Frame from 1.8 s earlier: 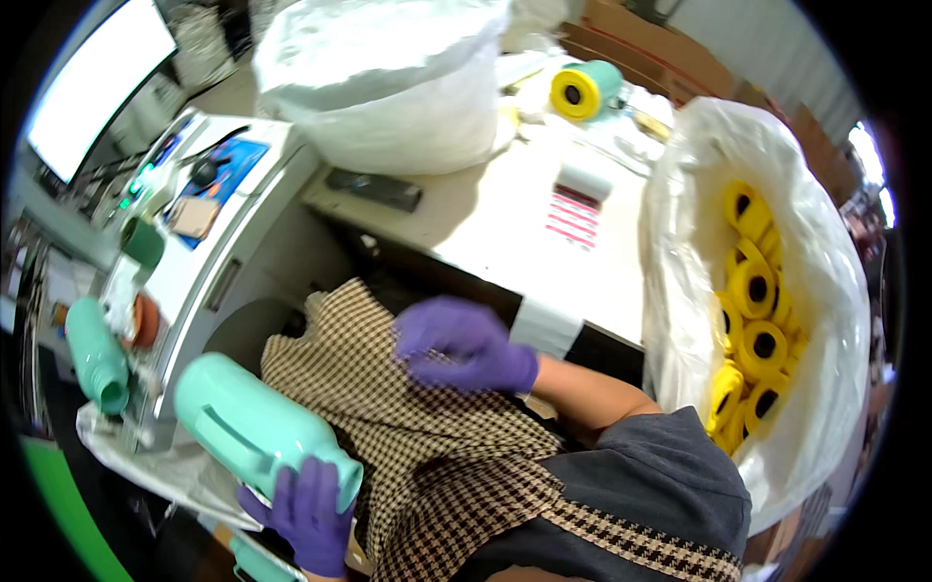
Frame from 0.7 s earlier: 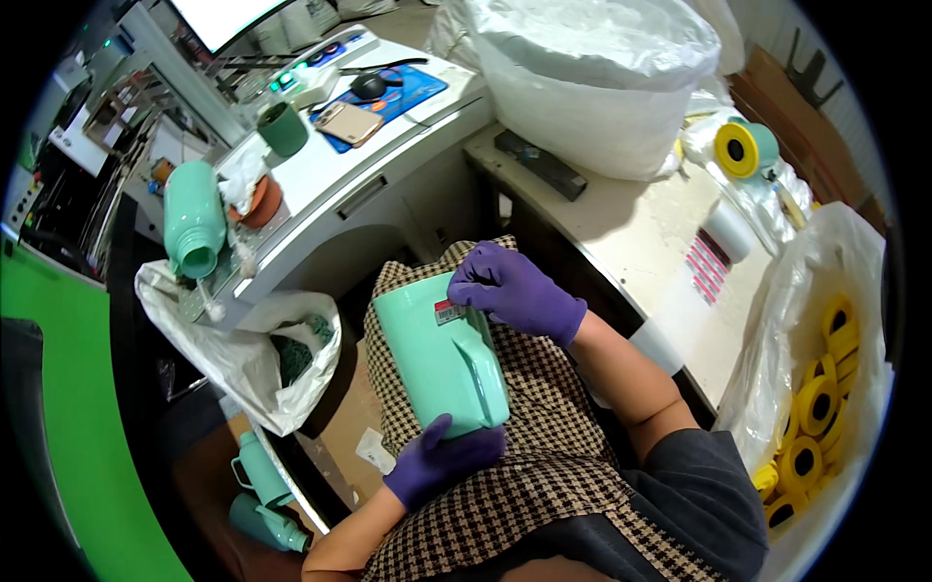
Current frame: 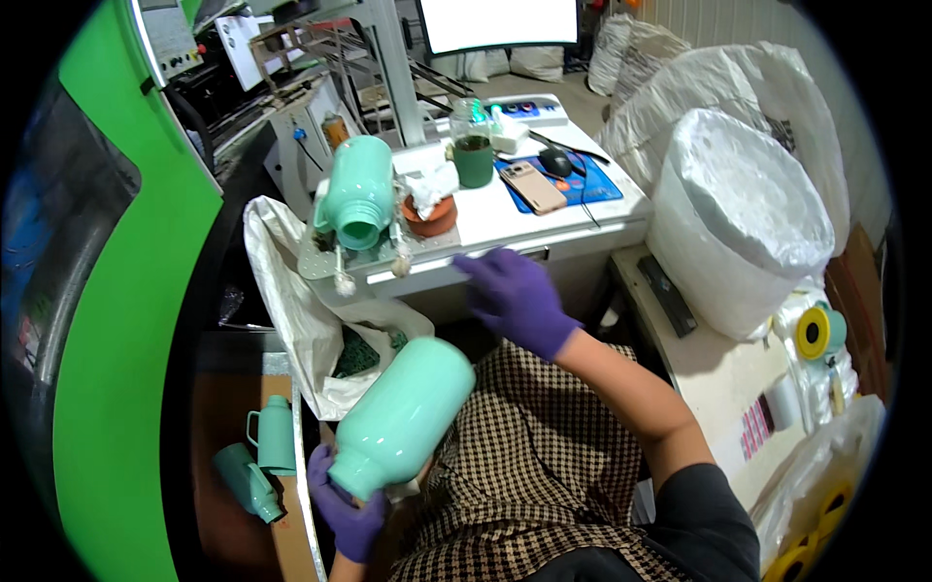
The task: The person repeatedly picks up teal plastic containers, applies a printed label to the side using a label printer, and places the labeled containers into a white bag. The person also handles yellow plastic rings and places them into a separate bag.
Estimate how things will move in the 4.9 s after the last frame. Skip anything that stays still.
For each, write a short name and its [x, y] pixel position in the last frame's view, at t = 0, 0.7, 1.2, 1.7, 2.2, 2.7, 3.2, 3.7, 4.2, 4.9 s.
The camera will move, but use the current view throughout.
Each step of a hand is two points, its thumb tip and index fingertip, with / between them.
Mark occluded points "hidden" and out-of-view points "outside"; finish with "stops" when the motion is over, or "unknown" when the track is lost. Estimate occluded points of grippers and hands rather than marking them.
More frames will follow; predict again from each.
teal plastic flask shell with handle: [403, 415] [341, 219] [365, 184] stops
teal plastic flask shell with handle: [358, 191] [555, 467] [574, 463] [558, 497] [464, 447] [462, 447] [452, 446] [474, 443] [479, 439] [508, 455]
small red and white label: [526, 429] [466, 470] [503, 457] hidden hidden hidden hidden hidden hidden hidden
left hand: [380, 490]/[335, 454] [353, 294]/[316, 274] [391, 226]/[355, 205] [530, 533]/[529, 441] [490, 481]/[463, 429] [496, 487]/[479, 462] [487, 493]/[469, 463] [490, 476]/[479, 441] [505, 471]/[501, 436] [455, 449]/[443, 406]
right hand: [475, 296]/[459, 260] [636, 473]/[635, 452] [637, 467]/[643, 443] [560, 513]/[589, 471] [518, 509]/[507, 487] [501, 504]/[488, 493] [494, 494]/[481, 492] [499, 498]/[487, 486] [505, 496]/[495, 482] [809, 532]/[820, 522]

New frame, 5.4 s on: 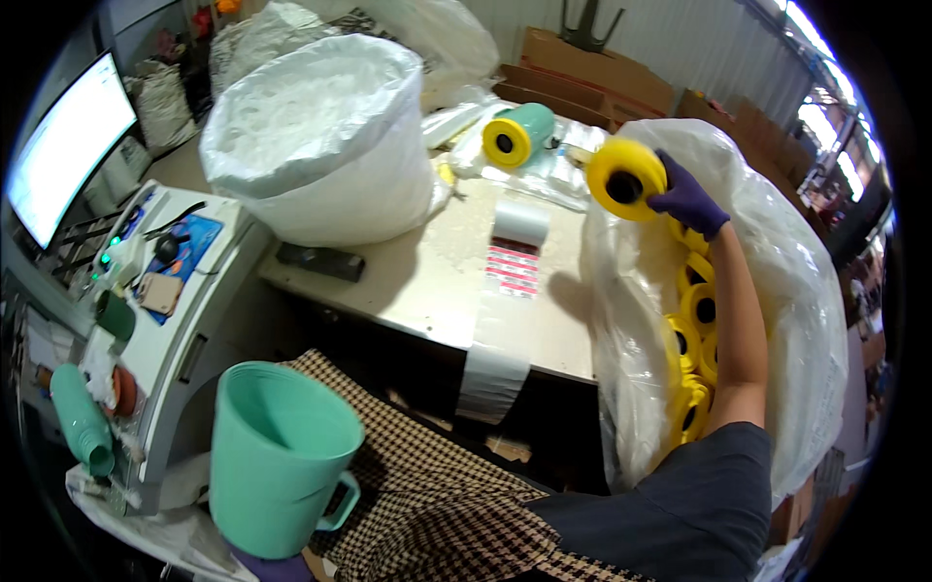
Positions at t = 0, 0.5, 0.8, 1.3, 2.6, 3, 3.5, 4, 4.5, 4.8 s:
teal plastic flask shell with handle: [281, 458] [280, 473] [277, 493] [290, 492] hidden hidden hidden hidden hidden hidden
yellow plastic base ring: [626, 179] [294, 385] [306, 413] [400, 469] hidden hidden hidden hidden hidden hidden
left hand: [266, 523]/[235, 505] [251, 543]/[241, 526] [239, 562]/[239, 541] [218, 554]/[176, 529] outside outside outside outside outside outside
right hand: [649, 204]/[642, 176] [337, 417]/[299, 358] [348, 437]/[309, 390] [385, 435]/[346, 426] [355, 365]/[339, 361] [344, 412]/[329, 407] [353, 488]/[332, 479] [372, 480]/[351, 470] [365, 475]/[345, 469] [356, 508]/[325, 500]

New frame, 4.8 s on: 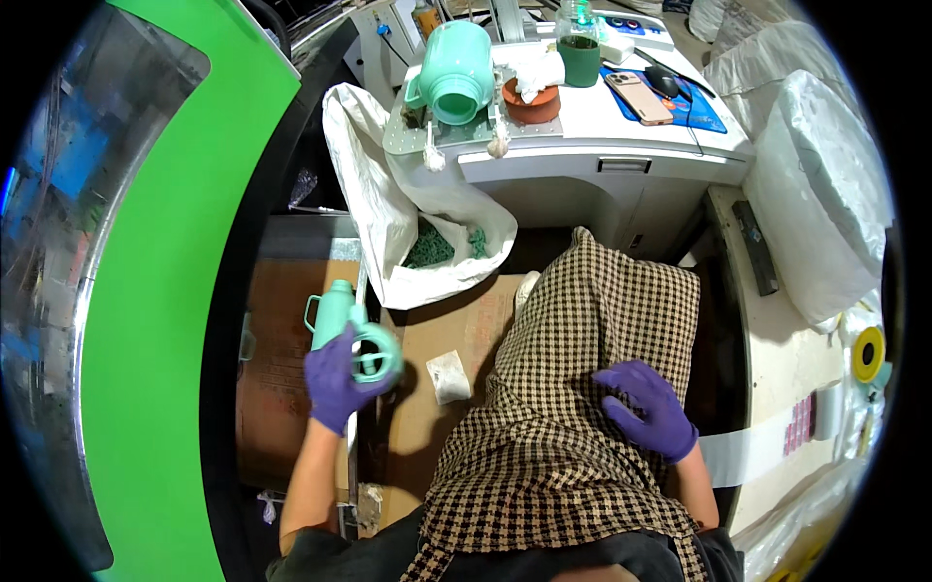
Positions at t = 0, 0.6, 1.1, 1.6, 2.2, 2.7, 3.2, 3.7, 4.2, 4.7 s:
teal plastic flask shell with handle: [364, 354] [505, 324] [502, 322] [465, 354] [463, 359] [510, 341] [495, 343] stops
translucent white sealing ring: hidden hidden hidden hidden hidden hidden hidden hidden [579, 302] [596, 336]
teal cross-shaped plastic sprue: [367, 358] hidden hidden [683, 413] hidden hidden hidden hidden hidden hidden
left hand: [391, 371]/[353, 323] [567, 381]/[582, 357] [571, 403]/[599, 360] [500, 363]/[465, 320] [476, 381]/[445, 380] [550, 386]/[528, 374] [537, 389]/[515, 380] [538, 386]/[511, 379] [518, 365]/[495, 360] [518, 364]/[497, 322]
right hand: [605, 405]/[601, 374] [542, 417]/[544, 384] [556, 428]/[564, 397] [684, 414]/[684, 404] [605, 296]/[600, 263] [846, 171]/[856, 176] [833, 166]/[841, 165] unknown

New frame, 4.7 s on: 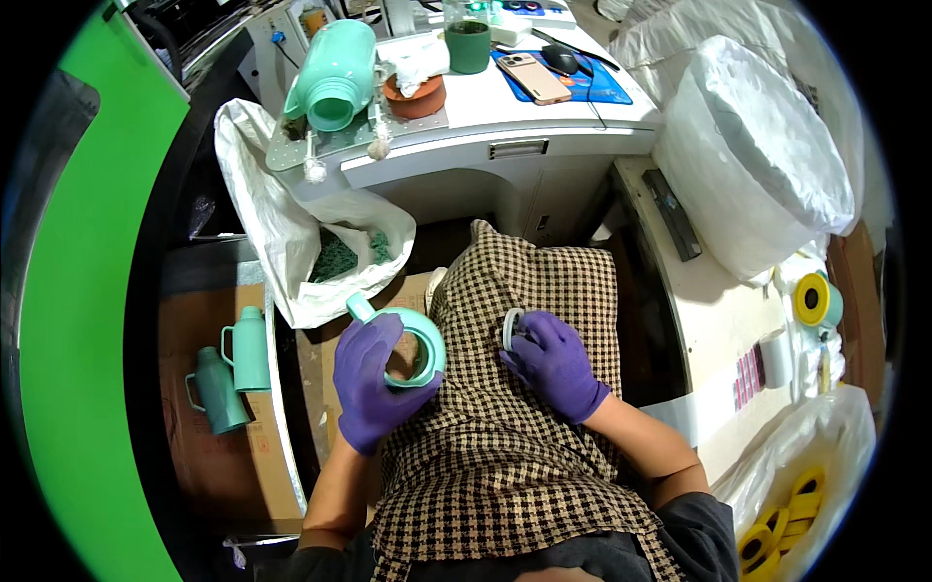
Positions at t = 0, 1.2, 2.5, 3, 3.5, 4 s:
teal plastic flask shell with handle: [403, 348] [426, 330] [504, 321] [507, 324] [516, 329] [473, 314]
small red and white label: hidden hidden [742, 381] [736, 364] [558, 295] [456, 234]
left hand: [433, 371]/[402, 332] [468, 363]/[466, 330] [486, 428]/[510, 430] [481, 408]/[508, 417] [499, 417]/[521, 419] [435, 414]/[431, 387]
right hand: [515, 357]/[515, 344] [481, 417]/[468, 387] [736, 381]/[746, 377] [733, 371]/[736, 371] [571, 286]/[571, 289] [591, 193]/[612, 169]

